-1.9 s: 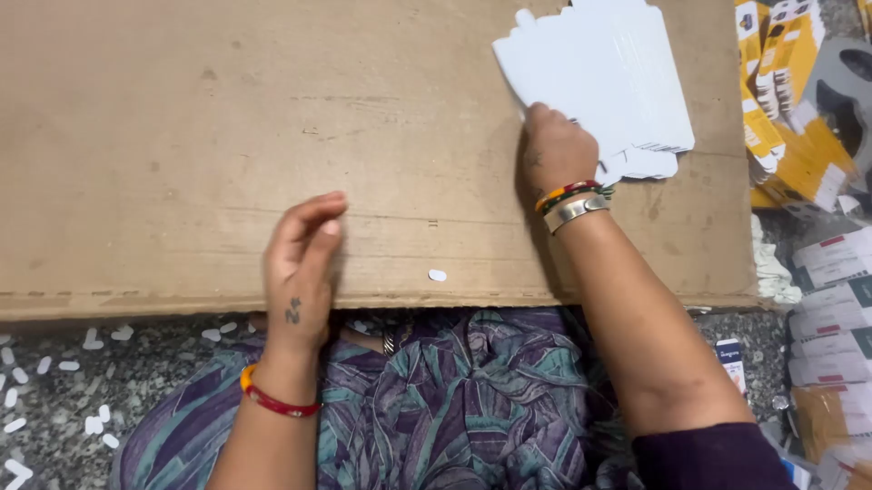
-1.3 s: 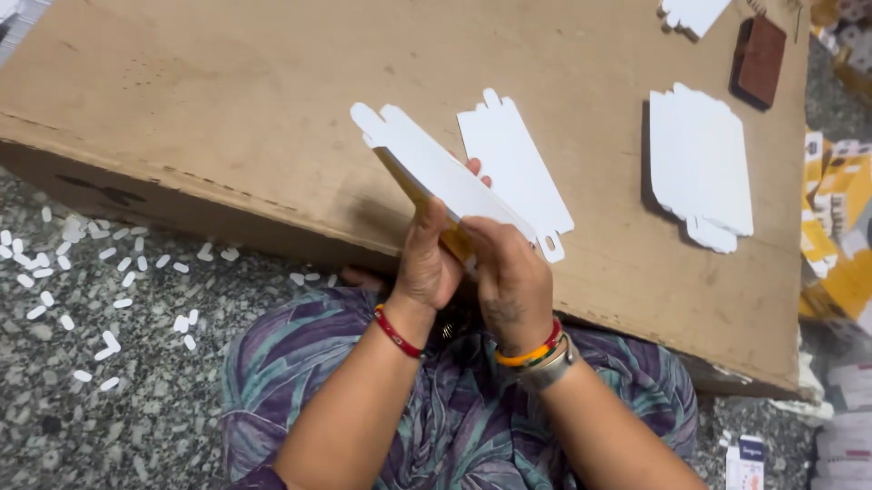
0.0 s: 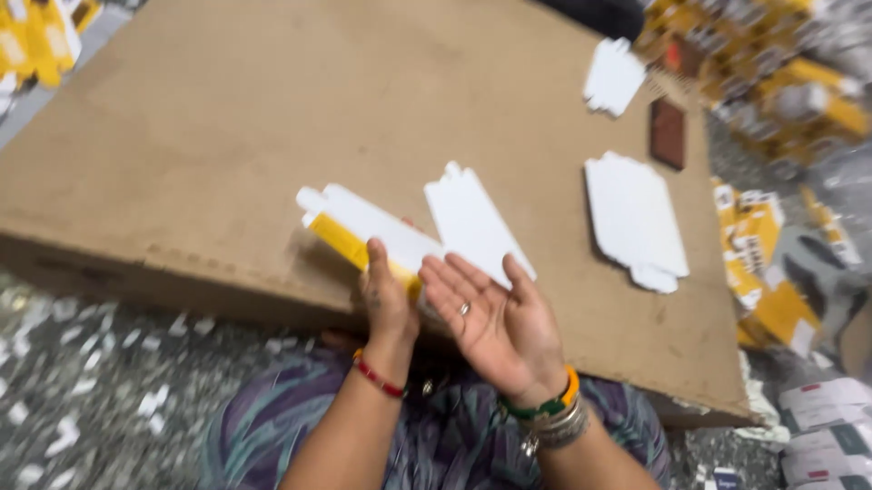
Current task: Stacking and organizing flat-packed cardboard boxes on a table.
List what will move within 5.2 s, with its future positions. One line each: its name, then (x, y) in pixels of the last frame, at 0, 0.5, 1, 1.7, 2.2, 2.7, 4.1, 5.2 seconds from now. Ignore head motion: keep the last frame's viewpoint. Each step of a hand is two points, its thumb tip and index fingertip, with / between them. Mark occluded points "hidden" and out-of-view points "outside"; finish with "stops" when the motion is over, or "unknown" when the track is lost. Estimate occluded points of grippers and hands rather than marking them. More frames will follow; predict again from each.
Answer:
bundle of folded yellow and white cartons: (375, 242) (397, 259) (400, 262) (417, 265) (419, 276) (429, 289) (443, 270) (391, 260)
flat white carton blank: (474, 225) (474, 225) (474, 225) (474, 225) (474, 225) (474, 225) (474, 225) (438, 224)
left hand: (369, 243)/(394, 227) (378, 240)/(401, 224) (383, 240)/(402, 229) (403, 242)/(430, 234) (409, 248)/(433, 246) (417, 254)/(433, 248) (454, 261)/(473, 262) (405, 246)/(405, 230)
right hand: (509, 256)/(446, 255) (483, 272)/(470, 258) (480, 301)/(471, 279) (499, 276)/(487, 255) (465, 200)/(460, 240) (451, 166)/(409, 189) (465, 237)/(459, 226) (496, 249)/(481, 214)

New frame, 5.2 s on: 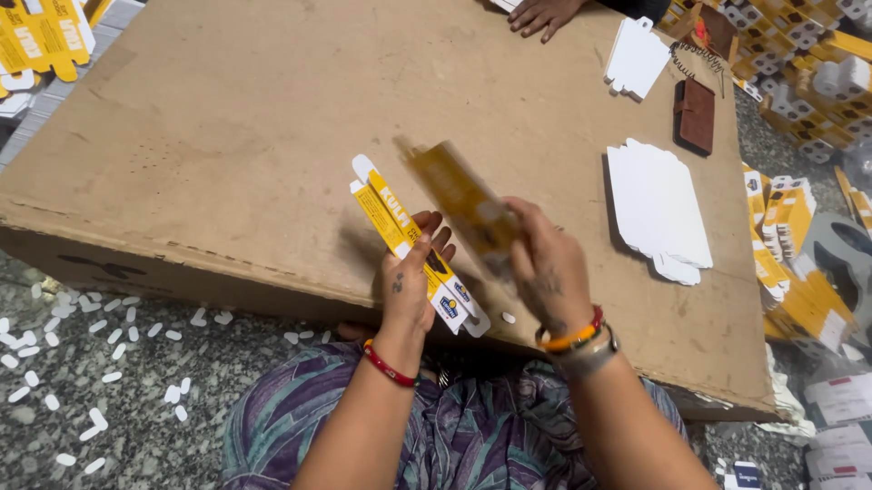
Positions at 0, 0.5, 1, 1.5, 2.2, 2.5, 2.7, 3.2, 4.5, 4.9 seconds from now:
bundle of folded yellow and white cartons: (413, 248) (417, 242) (428, 254) (434, 257) (447, 267) (448, 289) (442, 290) (444, 287) (440, 274) (435, 280)
flat white carton blank: (463, 211) (426, 225) (449, 242) (445, 241) hidden hidden hidden hidden hidden hidden
stack of flat white carton blanks: hidden hidden hidden hidden hidden hidden hidden (620, 114) (582, 180) (581, 182)
left hand: (427, 234)/(427, 217) (408, 239)/(428, 221) (419, 239)/(430, 227) (435, 245)/(445, 234) (459, 255)/(480, 251) (449, 252)/(467, 250) (442, 251)/(460, 241) (436, 246)/(445, 258) (429, 236)/(440, 247) (427, 240)/(435, 252)
right hand: (521, 238)/(506, 202) (460, 268)/(429, 224) (603, 203)/(637, 195) (480, 281)/(484, 245) (478, 292)/(477, 303) (476, 319)/(473, 327) (468, 327)/(468, 343) (599, 209)/(611, 192) (523, 201)/(536, 176) (521, 204)/(535, 193)

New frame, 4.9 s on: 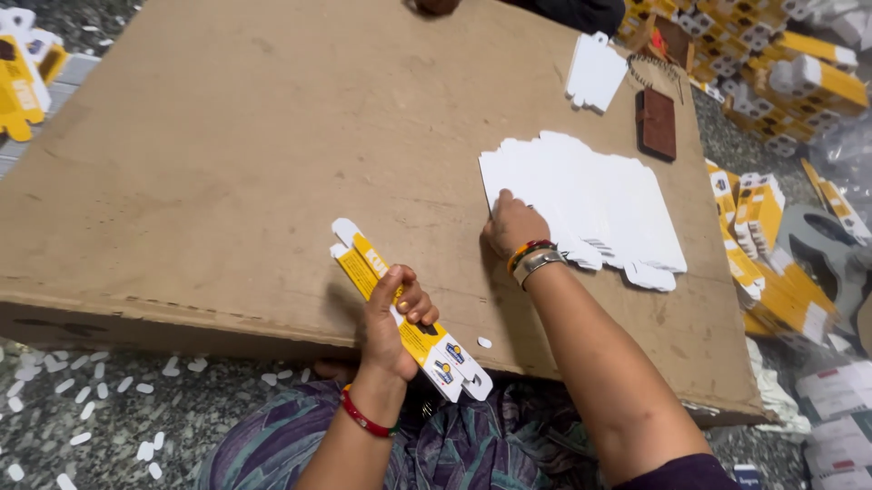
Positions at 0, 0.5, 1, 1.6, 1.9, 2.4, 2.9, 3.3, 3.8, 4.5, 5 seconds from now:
bundle of folded yellow and white cartons: (406, 310) (401, 308) (399, 303) (315, 297) (267, 301) (359, 297) (360, 303) (356, 306) (336, 302) (364, 306) (334, 295)
flat white carton blank: hidden (468, 228) (408, 257) (407, 249) (395, 269) (429, 233) (364, 270) (355, 274) hidden hidden hidden
flat white carton blank: hidden hidden hidden hidden (360, 270) (360, 270) (360, 270) (360, 270) (386, 275) (330, 284) hidden
left hand: (395, 269)/(404, 280) (392, 267)/(404, 276) (395, 266)/(407, 271) (264, 267)/(299, 248) (213, 277)/(248, 254) (327, 255)/(354, 256) (365, 266)/(386, 241) (335, 265)/(372, 239) (305, 262)/(325, 269) (365, 271)/(370, 251) (342, 275)/(349, 255)
right hand: (493, 220)/(507, 207) (496, 250)/(483, 229) (466, 305)/(437, 262) (471, 274)/(449, 259) (449, 311)/(421, 263) (442, 270)/(431, 266) (386, 302)/(378, 281) (380, 307)/(401, 250) (401, 295)/(411, 248) (383, 295)/(381, 278) (378, 316)/(380, 298)

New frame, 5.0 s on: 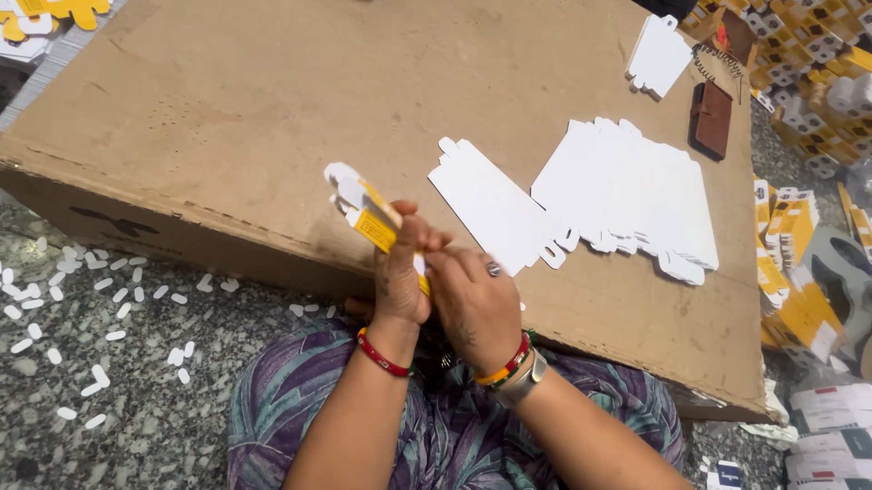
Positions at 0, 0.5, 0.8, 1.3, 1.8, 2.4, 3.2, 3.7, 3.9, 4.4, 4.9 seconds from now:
bundle of folded yellow and white cartons: (395, 242) (425, 269) (426, 265) (423, 269) (407, 263) (423, 269) (424, 267) (430, 269) (434, 265) (432, 248) (441, 271)
flat white carton blank: (488, 207) (487, 205) (461, 228) (426, 232) hidden hidden hidden hidden hidden hidden hidden
flat white carton blank: hidden hidden hidden (492, 210) (488, 217) (473, 231) (472, 203) (437, 223) (440, 220) hidden hidden
left hand: (408, 223)/(412, 206) (411, 212)/(411, 230) (414, 218)/(416, 228) (409, 218)/(437, 194) (382, 213)/(387, 219) (408, 218)/(408, 218) (412, 223)/(412, 214) (444, 228)/(445, 215) (438, 229)/(446, 213) (426, 223)/(445, 207) (453, 234)/(461, 228)
right hand: (434, 269)/(438, 252) (481, 235)/(483, 228) (515, 228)/(502, 212) (448, 263)/(472, 205) (459, 256)/(473, 215) (478, 292)/(476, 231) (502, 244)/(494, 224) (466, 255)/(453, 230) (469, 260)/(458, 236) (460, 278)/(462, 238) (475, 308)/(467, 318)

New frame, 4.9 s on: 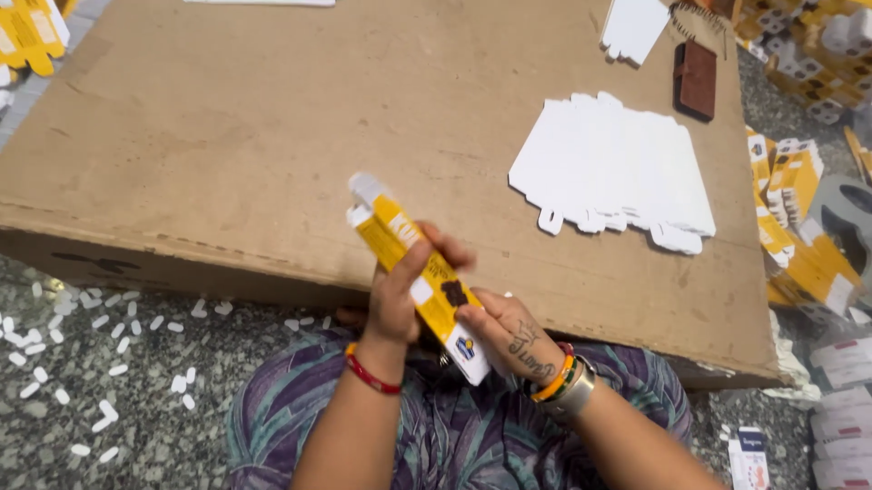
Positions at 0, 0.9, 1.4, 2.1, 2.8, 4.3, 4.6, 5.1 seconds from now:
bundle of folded yellow and white cartons: (420, 279) (420, 271) (435, 274) (420, 269) (411, 258) (409, 261) (402, 257) (389, 242)
flat white carton blank: hidden (549, 170) (506, 196) (488, 228) (408, 224) hidden hidden hidden
flat white carton blank: hidden hidden hidden hidden (518, 153) (445, 204) (401, 223) hidden
left hand: (422, 243)/(433, 234) (419, 239)/(420, 245) (428, 240)/(440, 239) (408, 227)/(423, 230) (420, 232)/(428, 219) (403, 228)/(409, 217) (415, 233)/(419, 220) (408, 222)/(406, 211)
right hand: (461, 312)/(456, 322) (521, 150)/(562, 138) (479, 223)/(508, 189) (492, 278)/(497, 214) (432, 261)/(426, 237) (518, 212)/(483, 171) (435, 265)/(419, 237) (427, 293)/(416, 253)

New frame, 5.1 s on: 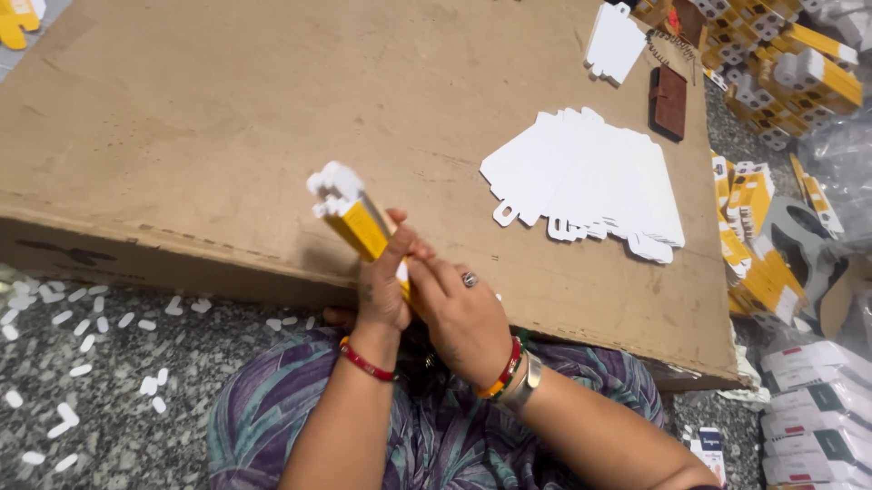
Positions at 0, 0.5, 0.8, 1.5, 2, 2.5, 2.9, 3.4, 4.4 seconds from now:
bundle of folded yellow and white cartons: (384, 248) (416, 263) (412, 269) (395, 276) (404, 276) (422, 288) (446, 308) (418, 286) (435, 286)
flat white carton blank: (518, 166) (509, 170) (485, 188) (399, 255) hidden hidden hidden hidden hidden
flat white carton blank: hidden hidden hidden (530, 183) (530, 183) (511, 197) (526, 225) (466, 264) hidden
left hand: (404, 228)/(401, 216) (417, 242)/(411, 227) (410, 242)/(405, 231) (395, 241)/(401, 212) (396, 245)/(394, 234) (410, 259)/(410, 248) (437, 278)/(436, 260) (454, 276)/(438, 251) (443, 264)/(438, 246)
right hand: (422, 300)/(413, 259) (473, 172)/(509, 163) (485, 208)/(476, 194) (421, 279)/(447, 230) (503, 172)/(536, 155) (469, 233)/(504, 202) (500, 255)/(497, 237) (478, 309)/(458, 295) (495, 332)/(488, 306)

